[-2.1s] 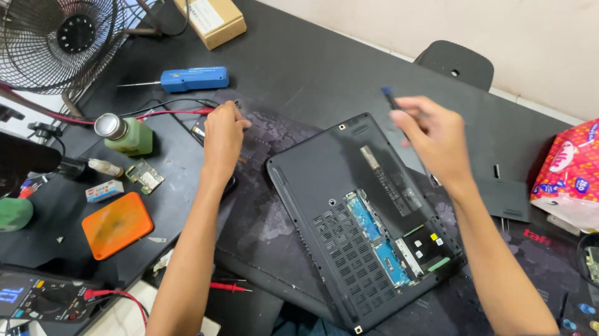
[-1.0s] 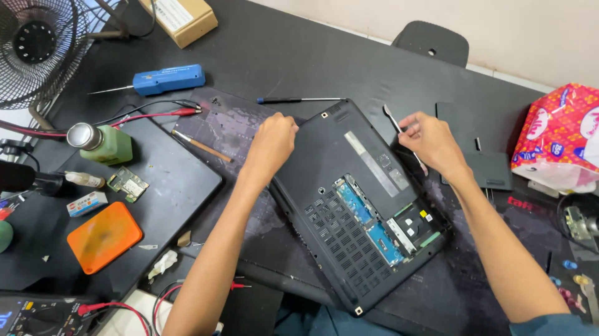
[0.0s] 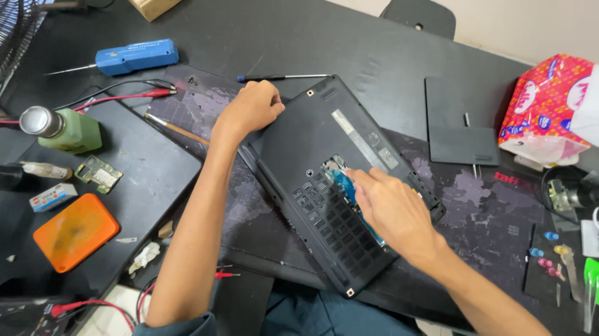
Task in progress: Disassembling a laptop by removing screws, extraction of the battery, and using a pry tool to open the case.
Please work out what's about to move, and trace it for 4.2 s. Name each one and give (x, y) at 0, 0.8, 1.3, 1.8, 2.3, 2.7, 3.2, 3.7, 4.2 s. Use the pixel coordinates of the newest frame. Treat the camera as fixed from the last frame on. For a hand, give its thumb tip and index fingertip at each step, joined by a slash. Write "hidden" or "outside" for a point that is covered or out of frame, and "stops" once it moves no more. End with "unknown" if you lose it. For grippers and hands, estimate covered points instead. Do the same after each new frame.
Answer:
metal pry tool: (354, 179) (346, 180) (356, 183) (402, 127) (392, 131) stops
silver optical drive with yellow label: hidden hidden (286, 101) (275, 103) (256, 103) (252, 105) (256, 100) (253, 104) (231, 85)
left hand: (275, 103)/(274, 102) (282, 110)/(275, 105) (280, 104)/(276, 101) (259, 103)/(248, 92) (234, 123)/(215, 103) (231, 118)/(221, 99) (227, 105)/(214, 93) (236, 124)/(218, 101) (203, 85)/(184, 70)
right hand: (356, 188)/(349, 174) (354, 199)/(346, 177) (360, 194)/(355, 176) (399, 127)/(400, 117) (291, 95)/(295, 88) (280, 89)/(283, 93) (279, 74)/(279, 69) (278, 80)/(273, 68) (277, 82)/(272, 61)

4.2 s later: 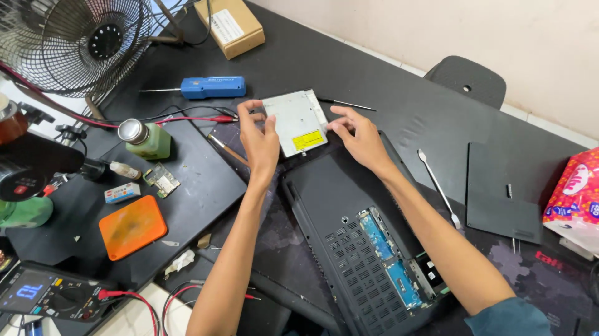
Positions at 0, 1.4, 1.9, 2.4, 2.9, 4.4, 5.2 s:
black screwdriver with blue cap: (339, 103) (371, 113) (373, 133) stops
silver optical drive with yellow label: (296, 122) (314, 55) (313, 65) (301, 58) (297, 46) stops
black L-shaped cover panel: (494, 200) (494, 200) (498, 198) (475, 134) (353, 68) (376, 72) (346, 65)
left hand: (272, 119)/(260, 104) (325, 74)/(304, 44) (316, 87)/(291, 65) (319, 79)/(295, 63) (303, 62)/(288, 55) (309, 69)/(290, 54) (309, 66)/(297, 48)
right hand: (337, 125)/(336, 106) (396, 112)/(397, 110) (465, 190)/(490, 169) (446, 144)/(451, 121) (341, 90)/(327, 76) (357, 84)/(376, 57) (368, 72)/(365, 56)

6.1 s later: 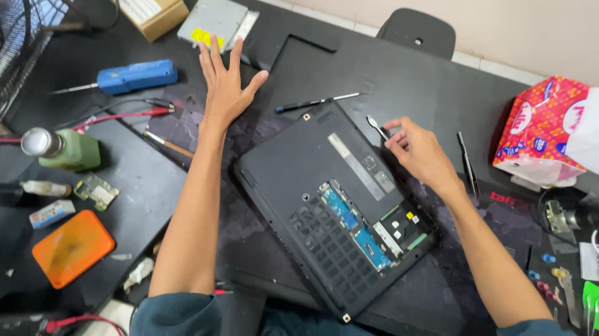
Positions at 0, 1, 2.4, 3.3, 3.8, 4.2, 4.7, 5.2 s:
black laptop: (337, 210) (334, 207) (326, 207) (348, 181) (342, 187) (330, 186) (334, 185) (337, 175)
metal pry tool: (391, 142) (486, 164) stops
left hand: (266, 75)/(236, 37) (275, 180)/(255, 142) (315, 135)/(289, 113) (251, 168)/(224, 154) (236, 157)/(223, 149) (231, 152)/(227, 139) (236, 144)/(236, 136) (238, 136)/(235, 135)
right hand: (389, 143)/(388, 128) (398, 214)/(417, 193) (411, 270)/(446, 240) (449, 198)/(502, 165) (479, 216)/(484, 199) (472, 235)/(485, 218) (520, 222)/(490, 210) (497, 193)/(478, 182)

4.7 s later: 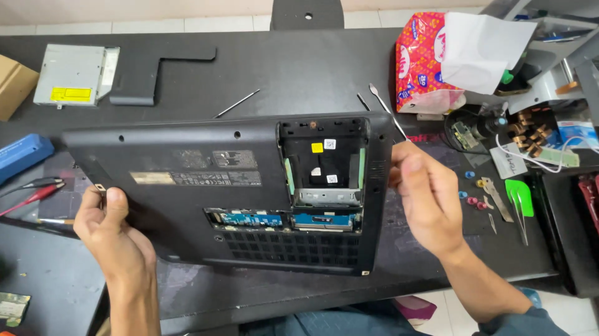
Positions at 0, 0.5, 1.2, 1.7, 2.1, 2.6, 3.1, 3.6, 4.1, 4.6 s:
black laptop: (241, 191) (243, 181) (252, 223) (250, 231) (244, 230) (251, 227) (246, 229) (241, 224) (242, 223) (249, 224)
black screwdriver with blue cap: (232, 106) (232, 106) (232, 106) (186, 119) (291, 65) (282, 72) (273, 76) (260, 69) (272, 65) (274, 63)
left hand: (120, 190)/(118, 181) (124, 180)/(121, 179) (161, 226)/(131, 254) (179, 202)/(148, 214) (221, 168)/(212, 175) (277, 116)/(277, 106) (281, 120)/(281, 113) (273, 118)/(275, 110) (268, 118)/(273, 109) (289, 87)/(278, 54)
right hand: (398, 168)/(378, 163) (379, 146)/(365, 140) (269, 120)/(298, 121) (201, 119)/(193, 113) (305, 80)/(332, 27) (288, 82)/(309, 38) (275, 64)/(290, 56) (261, 57)/(273, 54) (270, 62)/(290, 42) (279, 66)/(288, 52)

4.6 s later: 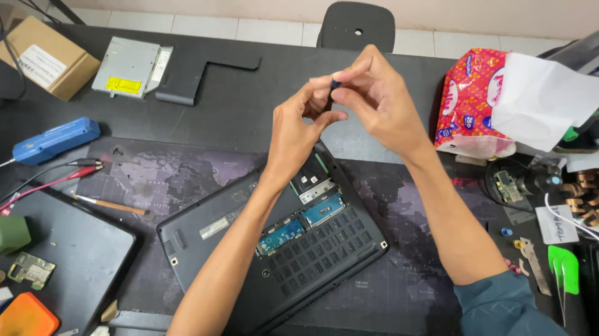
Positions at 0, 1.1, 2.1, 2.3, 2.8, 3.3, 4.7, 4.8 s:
black screwdriver with blue cap: (330, 101) (335, 100) (333, 105) (330, 107) (331, 101) (341, 101) (305, 151) (282, 157)
left hand: (341, 115)/(336, 81) (336, 112)/(336, 84) (333, 114)/(319, 107) (332, 120)/(330, 107) (305, 154)/(301, 134) (256, 162)/(256, 153) (116, 171)/(118, 178) (115, 170)/(115, 173)
right hand: (335, 96)/(347, 84) (337, 87)/(353, 70) (325, 113)/(342, 82) (334, 94)/(348, 75) (334, 93)/(347, 62) (353, 81)/(378, 59) (288, 127)/(284, 110) (258, 138)/(250, 120)

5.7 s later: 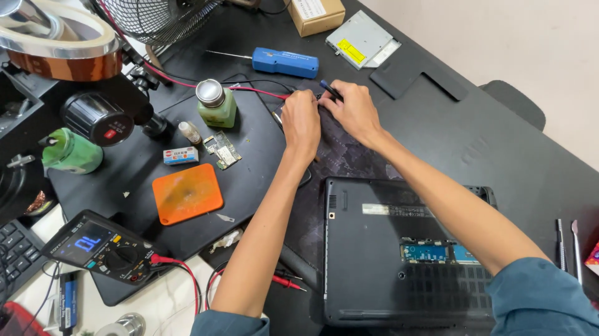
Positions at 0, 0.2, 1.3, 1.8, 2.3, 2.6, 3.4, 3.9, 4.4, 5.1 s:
black laptop: (412, 254) (412, 254) (412, 254) (412, 254) (412, 254) (412, 254) (405, 263) (421, 251) (430, 208) (418, 212)
black screwdriver with blue cap: (341, 98) (349, 97) (345, 105) (350, 103) (502, 116) (586, 226) outside stops
metal pry tool: (577, 254) (577, 254) (577, 254) (577, 254) (577, 254) (577, 254) (577, 254) (577, 254) (577, 254) outside
left hand: (313, 99)/(311, 102) (311, 97)/(310, 100) (309, 92)/(308, 96) (309, 93)/(308, 95) (315, 99)/(311, 101) (325, 101)/(324, 95) outside/(446, 317) (408, 334)/(446, 306) (536, 265)/(579, 235) (570, 289)/(551, 245)
right hand: (324, 101)/(327, 98) (329, 102)/(333, 90) (322, 97)/(321, 92) (324, 96)/(326, 92) (490, 117)/(493, 97) (581, 207)/(592, 193) outside/(524, 311) outside/(563, 317) (594, 295)/outside outside

